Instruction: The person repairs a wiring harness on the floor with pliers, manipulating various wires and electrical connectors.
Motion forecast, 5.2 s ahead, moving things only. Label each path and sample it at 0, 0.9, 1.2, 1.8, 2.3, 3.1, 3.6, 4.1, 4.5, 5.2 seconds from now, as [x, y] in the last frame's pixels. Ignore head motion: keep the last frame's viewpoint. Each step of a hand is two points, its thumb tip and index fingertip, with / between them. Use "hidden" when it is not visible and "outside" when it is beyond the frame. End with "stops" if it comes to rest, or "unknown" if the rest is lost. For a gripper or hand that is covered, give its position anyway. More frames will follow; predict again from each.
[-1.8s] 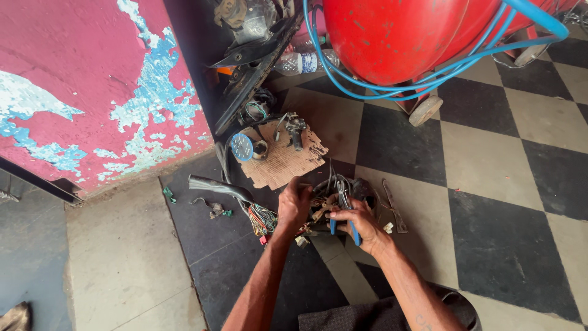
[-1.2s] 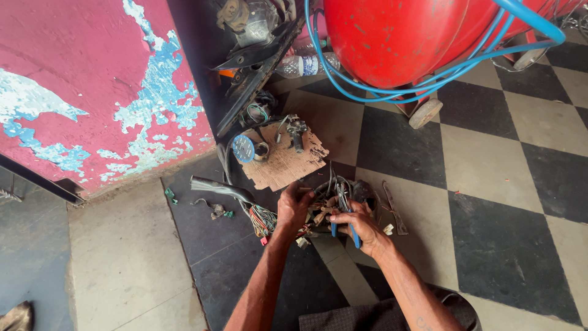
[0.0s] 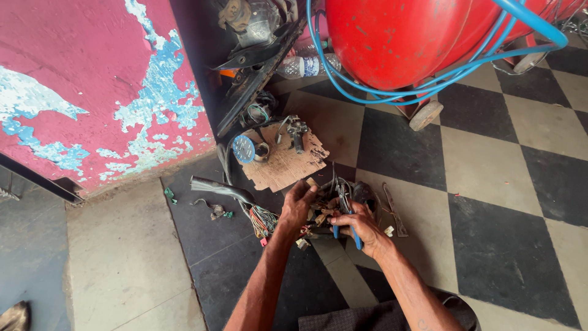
blue-handled pliers: [346, 222] [347, 223] [347, 223] [345, 220] [344, 220] [345, 223] [340, 229] [333, 226] [340, 226] [373, 214]
wiring harness with connectors: [318, 210] [319, 210] [319, 210] [317, 211] [316, 211] [319, 211] [315, 211] [306, 215] stops
left hand: [313, 186]/[317, 189] [323, 203]/[329, 195] [325, 203]/[327, 194] [304, 183]/[313, 200] [303, 185]/[309, 198] [315, 180]/[308, 176] [308, 165]/[314, 168] [272, 157]/[279, 161] [276, 165]/[283, 165] [266, 173]/[272, 172]
right hand: [333, 220]/[332, 207] [332, 220]/[329, 209] [334, 221]/[329, 208] [330, 224]/[327, 212] [327, 227]/[325, 214] [326, 228]/[326, 210] [322, 234]/[322, 219] [322, 240]/[320, 222] [327, 238]/[326, 224] [359, 223]/[361, 206]

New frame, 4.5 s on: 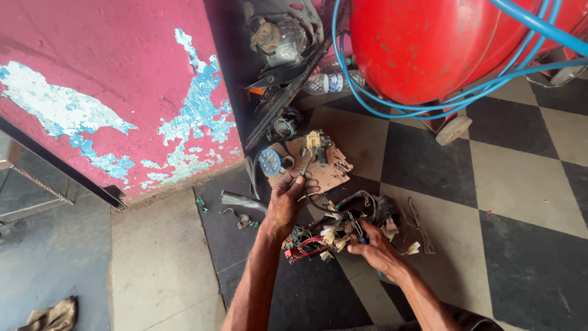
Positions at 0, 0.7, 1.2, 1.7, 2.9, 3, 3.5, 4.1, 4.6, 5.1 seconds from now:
blue-handled pliers: [363, 239] [397, 228] [370, 278] [367, 267] stops
wiring harness with connectors: [333, 226] [331, 224] [329, 224] [331, 222] [349, 224] [348, 224] [343, 225] [342, 223] [329, 229] [330, 229]
left hand: [301, 177]/[307, 178] [292, 185]/[297, 184] [286, 186]/[292, 184] [334, 180]/[334, 179] [351, 226]/[354, 216] [352, 227]/[357, 217] [336, 226]/[343, 219] [328, 229]/[333, 225] [319, 198]/[331, 194] [320, 196]/[328, 193]
right hand: [350, 250]/[349, 236] [383, 237]/[385, 220] [346, 259]/[358, 226] [338, 206]/[336, 199] [395, 185]/[390, 182] [394, 185]/[388, 183] [397, 185]/[392, 183] [380, 178]/[376, 177] [342, 208]/[335, 196] [344, 200]/[343, 195]

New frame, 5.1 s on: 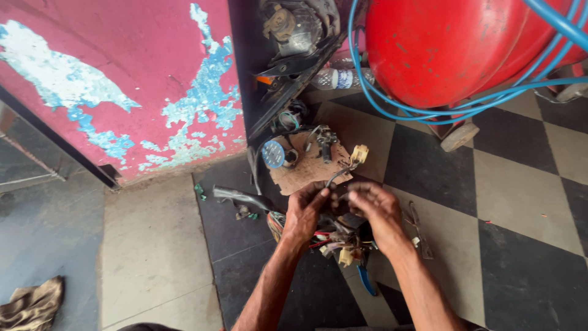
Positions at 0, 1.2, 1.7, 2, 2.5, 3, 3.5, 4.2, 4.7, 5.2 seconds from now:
wiring harness with connectors: [334, 225] [358, 227] [360, 226] [359, 225] [358, 224] [355, 225] [340, 218] [347, 222] [338, 222] [346, 223]
left hand: [327, 191]/[335, 188] [368, 200]/[368, 199] [378, 192]/[370, 189] [359, 179]/[365, 190] [348, 174]/[359, 189] [358, 183]/[370, 192] [313, 188]/[325, 192] [347, 194]/[353, 195] [316, 197]/[318, 189] [342, 191]/[352, 191]
right hand: [350, 196]/[349, 192] [377, 169]/[371, 171] [387, 166]/[381, 167] [385, 168]/[380, 169] [375, 170]/[370, 174] [367, 178]/[366, 182] [418, 163]/[413, 163] [353, 184]/[352, 186] [399, 178]/[398, 180] [359, 185]/[355, 185]

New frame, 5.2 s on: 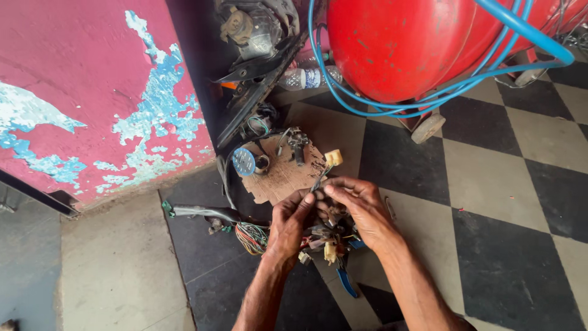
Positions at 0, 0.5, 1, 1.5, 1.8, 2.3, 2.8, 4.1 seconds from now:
left hand: [312, 196]/[323, 195] [324, 202]/[329, 199] [322, 197]/[322, 189] [321, 198]/[329, 201] [326, 199]/[324, 194] [325, 198]/[331, 201] [324, 194]/[329, 192] [323, 174]/[325, 173]
right hand: [329, 188]/[325, 188] [332, 191]/[332, 196] [341, 190]/[342, 190] [330, 193]/[328, 193] [333, 195]/[332, 197] [341, 197]/[339, 197] [338, 186]/[335, 188] [326, 181]/[323, 181]

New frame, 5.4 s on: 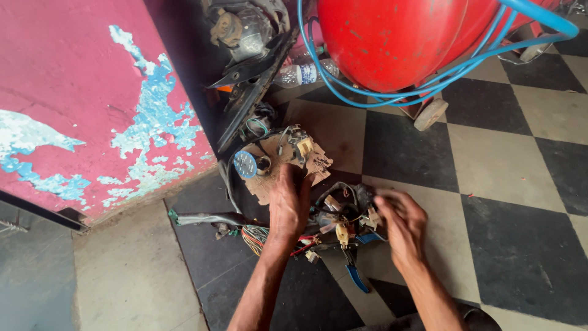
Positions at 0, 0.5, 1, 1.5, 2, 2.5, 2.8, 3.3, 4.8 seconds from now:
blue-handled pliers: [355, 262] [355, 262] [354, 260] [393, 265] [342, 258] [333, 253] [328, 271] [333, 284] [333, 284]
wiring harness with connectors: [322, 222] [321, 215] [318, 217] [317, 217] [316, 218] [314, 218] [309, 219] [306, 221] [304, 225]
left hand: [309, 174]/[299, 174] [290, 163]/[286, 164] [301, 187]/[296, 175] [294, 178]/[298, 180] [294, 174]/[293, 179] [276, 180]/[280, 181] [275, 184]/[276, 183] [274, 187]/[274, 182] [302, 199]/[306, 203]
right hand: [376, 202]/[377, 197] [346, 270]/[360, 246] [353, 281]/[361, 224] [388, 260]/[377, 243] [348, 245]/[320, 242] [335, 241]/[315, 240] [317, 274]/[324, 249] [325, 228]/[325, 215] [316, 218]/[317, 212]

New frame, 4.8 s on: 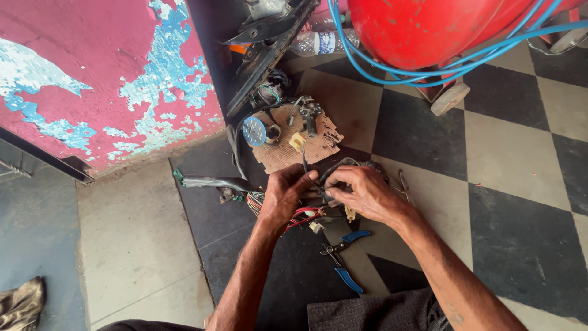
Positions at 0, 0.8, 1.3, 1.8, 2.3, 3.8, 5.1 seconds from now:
left hand: [316, 172]/[318, 177] [317, 167]/[318, 174] [321, 169]/[323, 174] [322, 167]/[328, 166] [322, 166]/[325, 160] [328, 181]/[325, 182] [321, 179]/[321, 184]
right hand: [327, 193]/[329, 187] [327, 187]/[328, 182] [329, 183]/[324, 186] [335, 181]/[334, 189] [329, 183]/[325, 184] [335, 187]/[330, 180] [334, 177]/[332, 180]

